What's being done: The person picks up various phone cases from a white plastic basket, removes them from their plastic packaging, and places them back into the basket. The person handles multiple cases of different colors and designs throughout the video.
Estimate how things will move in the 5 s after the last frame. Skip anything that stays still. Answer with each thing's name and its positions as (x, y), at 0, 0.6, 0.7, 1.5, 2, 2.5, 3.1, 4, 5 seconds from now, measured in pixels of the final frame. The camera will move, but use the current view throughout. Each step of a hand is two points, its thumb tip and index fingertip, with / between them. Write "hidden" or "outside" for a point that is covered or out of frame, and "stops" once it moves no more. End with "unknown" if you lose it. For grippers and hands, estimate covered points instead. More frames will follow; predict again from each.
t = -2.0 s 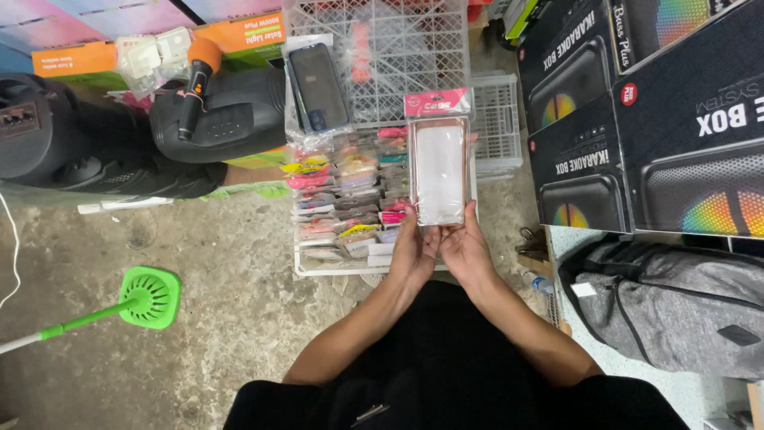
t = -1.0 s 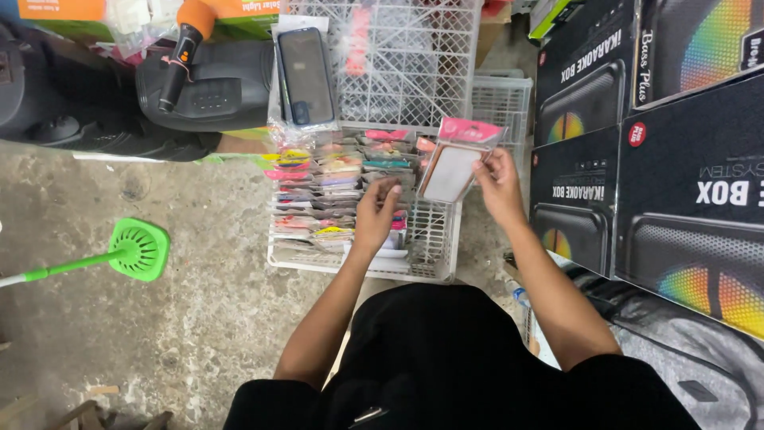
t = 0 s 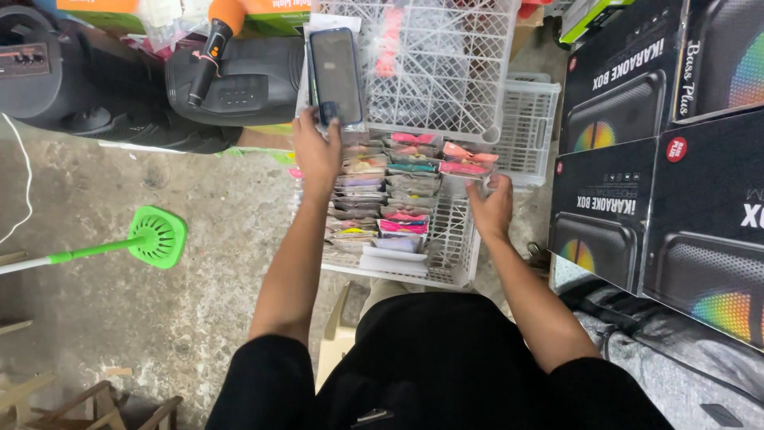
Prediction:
blue-edged translucent phone case: (335, 76) (336, 73) (330, 82) (363, 153) (364, 207) (405, 203) (430, 201) (416, 210) (403, 198)
white foam insert: (394, 265) (395, 263) (393, 261) (366, 195) (328, 229) (385, 213) (414, 207) (404, 215) (386, 205)
clear plastic sleeve: hidden hidden (270, 127) (270, 127) (270, 127) (270, 127) (306, 125) (312, 169) (314, 185)
left hand: (334, 120)/(315, 107) (306, 97)/(299, 91) (286, 87)/(282, 82) (293, 140)/(302, 121) (317, 203)/(326, 182) (339, 147)/(345, 138) (327, 152)/(309, 119) (354, 185)/(360, 172) (350, 196)/(389, 181)
right hand: (468, 183)/(492, 178) (418, 264)/(418, 250) (418, 263)/(416, 251) (416, 205)/(419, 185) (366, 228)/(375, 208) (413, 237)/(411, 224) (440, 231)/(438, 222) (431, 234)/(428, 228) (415, 235)/(411, 225)

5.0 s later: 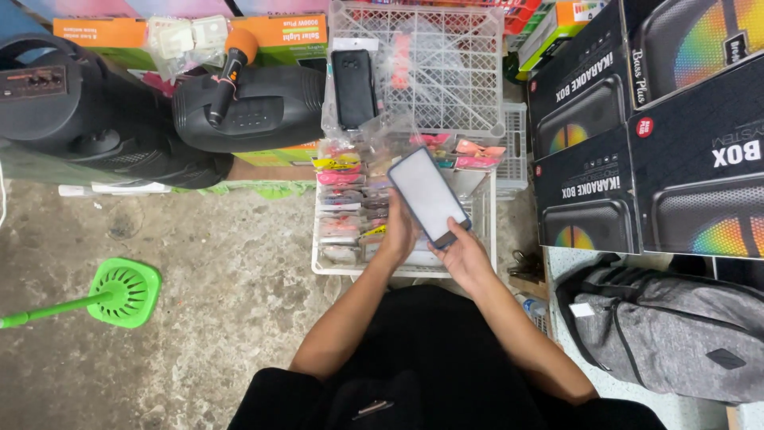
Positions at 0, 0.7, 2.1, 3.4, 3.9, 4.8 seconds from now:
blue-edged translucent phone case: (429, 197) (413, 194) (448, 205) (449, 175) (447, 180) (511, 203)
white foam insert: (426, 195) (412, 190) (448, 200) (449, 172) (447, 177) (511, 203)
clear plastic sleeve: (398, 153) (402, 175) (453, 200) (453, 170) (450, 175) (519, 197)
left hand: (394, 189)/(423, 177) (357, 159)/(420, 141) (429, 253)/(433, 236) (424, 222)/(410, 209) (440, 225)/(423, 202) (468, 228)/(471, 219)
right hand: (453, 219)/(445, 214) (449, 237)/(461, 204) (462, 239)/(460, 223) (461, 225)/(471, 231) (456, 228)/(458, 210) (554, 176)/(558, 158)

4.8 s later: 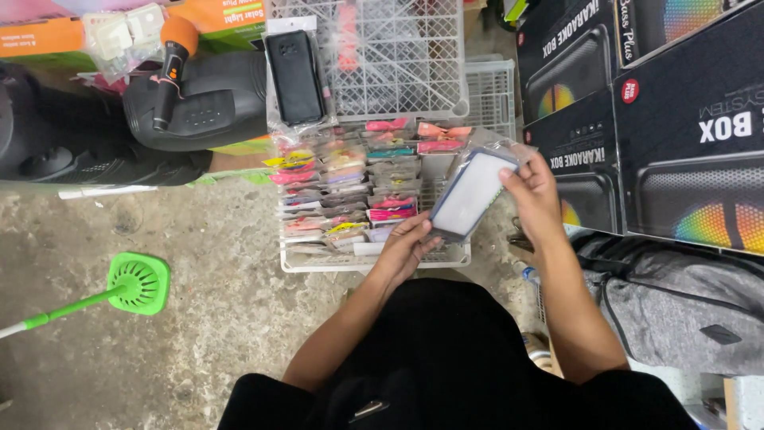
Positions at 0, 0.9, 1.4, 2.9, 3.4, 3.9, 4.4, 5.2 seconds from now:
blue-edged translucent phone case: (473, 193) (436, 168) (445, 166) stops
white foam insert: (473, 193) (437, 169) (446, 167) stops
clear plastic sleeve: (476, 189) (437, 164) (446, 163) stops
black phone case with central camera cutout: (295, 78) (293, 74) (287, 69) (319, 212) (311, 220) (309, 215) (326, 214) (348, 235)
white foam insert: hidden (387, 236) (387, 236) (357, 265) (351, 260) (359, 254) (367, 250) (327, 252)
left hand: (425, 225)/(430, 214) (298, 112)/(272, 98) (277, 95)/(271, 100) (301, 249)/(301, 222) (292, 256)/(295, 231) (290, 249)/(295, 227) (300, 246)/(307, 223) (327, 269)/(329, 235)
right hand: (504, 169)/(510, 147) (450, 166)/(458, 144) (446, 208)/(451, 187) (389, 257)/(388, 252) (376, 254)/(383, 248) (393, 238)/(399, 245) (396, 242)/(431, 202) (351, 232)/(362, 204)

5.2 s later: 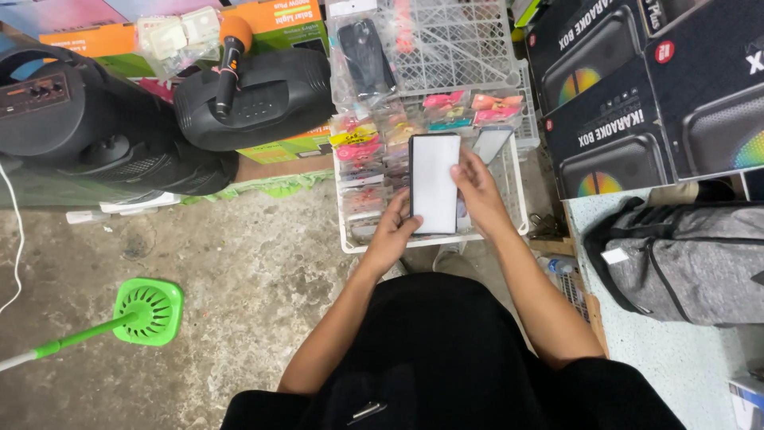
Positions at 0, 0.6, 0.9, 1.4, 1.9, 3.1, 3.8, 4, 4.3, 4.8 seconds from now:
black phone case with central camera cutout: (434, 184) (427, 186) (433, 207) (509, 166) (518, 179) (460, 178) (465, 194) (466, 192) (474, 188) (469, 185)
white foam insert: (436, 184) (427, 184) (434, 207) (511, 164) (520, 176) (462, 175) (467, 192) (468, 190) (477, 185) (471, 182)
clear plastic sleeve with white header: (362, 55) (362, 55) (362, 55) (362, 55) (367, 59) (391, 118) (397, 135) (401, 134) (395, 122) (416, 110)
left hand: (419, 216)/(415, 187) (441, 218)/(408, 179) (408, 174)/(409, 175) (441, 174)/(429, 157) (363, 85)/(333, 74) (425, 144)/(415, 131) (446, 160)/(394, 126) (453, 155)/(400, 127) (447, 155)/(404, 123) (440, 149)/(388, 131)
right hand: (446, 173)/(451, 151) (439, 193)/(438, 180) (444, 210)/(443, 205) (513, 175)/(514, 169) (528, 183)/(525, 179) (470, 173)/(460, 173) (469, 190)/(463, 169) (470, 191)/(466, 164) (481, 183)/(480, 157) (479, 180)/(473, 168)

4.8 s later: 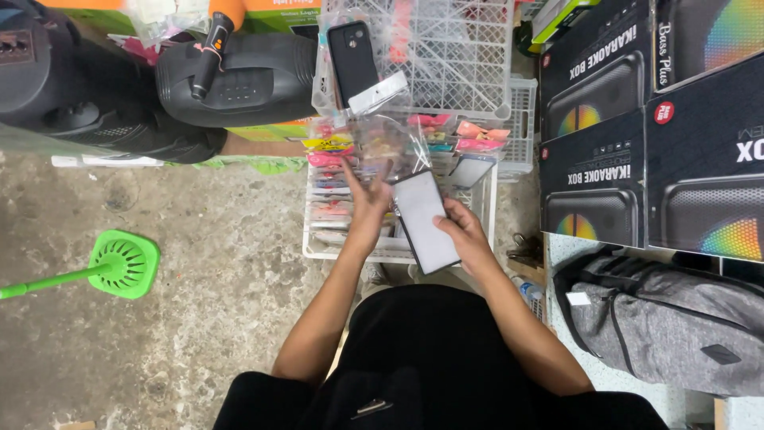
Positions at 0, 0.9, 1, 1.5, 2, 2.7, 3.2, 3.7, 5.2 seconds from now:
black phone case with central camera cutout: (426, 221) (391, 175) (390, 180) (375, 180) (367, 199) (360, 213) (365, 207) (367, 215) (405, 195)
white foam insert: (426, 221) (390, 175) (390, 180) (375, 180) (367, 198) (359, 212) (365, 206) (367, 214) (405, 195)
clear plastic sleeve with white header: (392, 129) (385, 164) (384, 169) (372, 171) (364, 195) (356, 209) (363, 203) (364, 212) (408, 185)
left hand: (394, 185)/(349, 153) (357, 175)/(419, 177) (368, 179)/(416, 185) (359, 178)/(386, 182) (349, 253)/(353, 235) (339, 258)/(322, 247) (335, 231)/(330, 222) (352, 232)/(345, 236) (367, 222)/(371, 223)
right hand: (436, 219)/(434, 203) (407, 240)/(442, 192) (401, 244)/(440, 190) (393, 244)/(387, 228) (387, 229)/(385, 220) (373, 239)/(374, 232) (378, 240)/(377, 232) (395, 238)/(395, 242) (425, 229)/(407, 225)

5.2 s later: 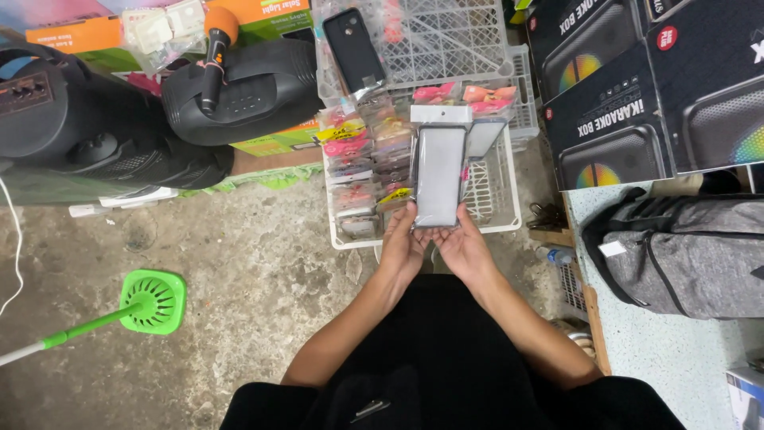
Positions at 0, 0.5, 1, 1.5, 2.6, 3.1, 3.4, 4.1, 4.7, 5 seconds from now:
black phone case with central camera cutout: (438, 176) (499, 150) (505, 128) (489, 134) (486, 141) (477, 144) (477, 144) (477, 144) (477, 144) hidden
white foam insert: (438, 176) (499, 150) (504, 130) (489, 135) (486, 144) (477, 147) (477, 147) (477, 147) (477, 147) hidden
clear plastic sleeve with white header: (439, 165) (503, 140) (511, 120) (492, 130) (488, 136) (479, 140) (479, 140) (479, 140) (479, 140) hidden
black phone case with clear wrapper: (353, 50) (353, 50) (351, 62) (347, 34) outside outside (357, 1) (354, 7) (350, 26) (386, 50)
white foam insert: hidden hidden (443, 212) (443, 212) hidden (432, 211) (423, 215) (427, 212) (465, 192) (489, 94)
left hand: (408, 207)/(411, 208) (457, 173)/(457, 174) (374, 109)/(339, 71) (373, 75)/(339, 52) (447, 170)/(446, 163) (391, 24)/(367, 10) (392, 40)/(370, 34) (370, 45)/(351, 37) (361, 65)/(348, 70) (390, 108)/(371, 89)
right hand: (465, 204)/(446, 204) (508, 162)/(507, 151) (510, 135)/(511, 127) (495, 137)/(496, 132) (479, 157)/(502, 140) (452, 225)/(458, 214) (451, 234)/(446, 225) (455, 226)/(455, 223) (499, 208)/(493, 202) (501, 152)/(499, 138)

